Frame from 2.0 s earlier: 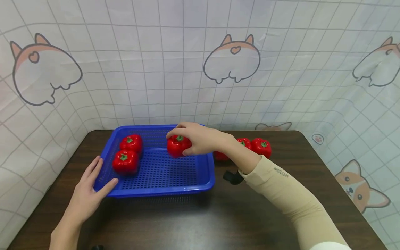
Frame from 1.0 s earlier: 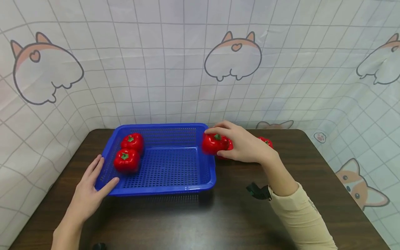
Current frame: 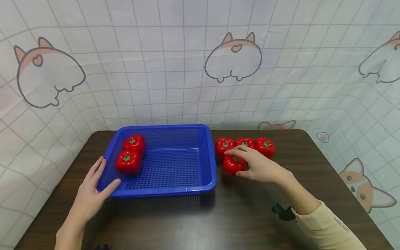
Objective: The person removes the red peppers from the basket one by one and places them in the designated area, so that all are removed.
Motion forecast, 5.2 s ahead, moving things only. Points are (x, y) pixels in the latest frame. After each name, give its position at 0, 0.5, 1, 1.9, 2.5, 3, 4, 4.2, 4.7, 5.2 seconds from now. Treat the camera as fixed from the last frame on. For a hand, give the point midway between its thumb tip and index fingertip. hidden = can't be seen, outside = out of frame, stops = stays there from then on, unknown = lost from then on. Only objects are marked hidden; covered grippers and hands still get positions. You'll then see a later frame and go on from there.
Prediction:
right hand: (229, 162) (226, 166) (227, 164) (215, 142) (186, 134) (167, 140) (141, 155) (133, 159) (126, 165) (131, 167)

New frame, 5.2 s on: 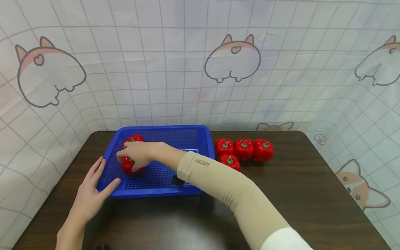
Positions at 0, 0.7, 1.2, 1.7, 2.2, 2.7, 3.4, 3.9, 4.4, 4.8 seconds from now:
red bell pepper: (132, 165) (148, 163) (162, 160) (176, 157) (188, 156) (212, 152) (241, 148) (253, 151) (255, 161) (254, 167)
right hand: (130, 166) (144, 164) (158, 160) (173, 158) (185, 157) (207, 154) (234, 148) (247, 152) (249, 163) (248, 167)

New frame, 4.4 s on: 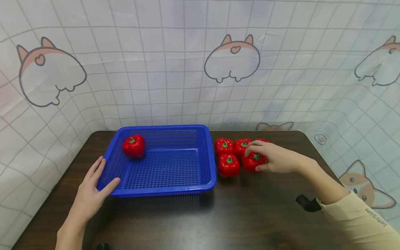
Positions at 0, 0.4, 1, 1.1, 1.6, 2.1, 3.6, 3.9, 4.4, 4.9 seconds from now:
right hand: (248, 163) (248, 167) (245, 167) (245, 167) (245, 162) (239, 147) (181, 136) (169, 138) (153, 145) (141, 144)

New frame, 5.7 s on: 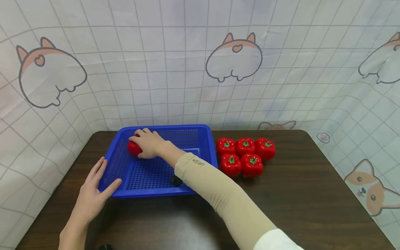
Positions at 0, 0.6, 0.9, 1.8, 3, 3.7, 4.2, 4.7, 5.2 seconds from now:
red bell pepper: (136, 147) (147, 149) (156, 150) (174, 151) (226, 141) (261, 140) (275, 145) (279, 153) (279, 162)
right hand: (135, 147) (148, 152) (157, 151) (175, 154) (222, 142) (256, 140) (269, 148) (273, 155) (274, 163)

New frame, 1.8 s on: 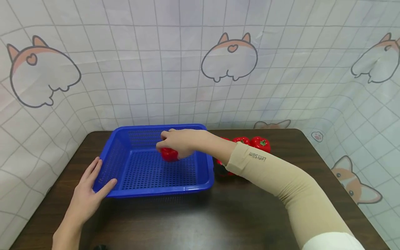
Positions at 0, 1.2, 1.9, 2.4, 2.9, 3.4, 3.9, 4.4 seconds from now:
red bell pepper: (170, 151) (221, 141) (256, 140) (269, 144) (273, 153) (273, 161) (272, 166) hidden
right hand: (170, 154) (218, 142) (251, 140) (264, 147) (268, 155) (268, 162) (267, 164) unknown

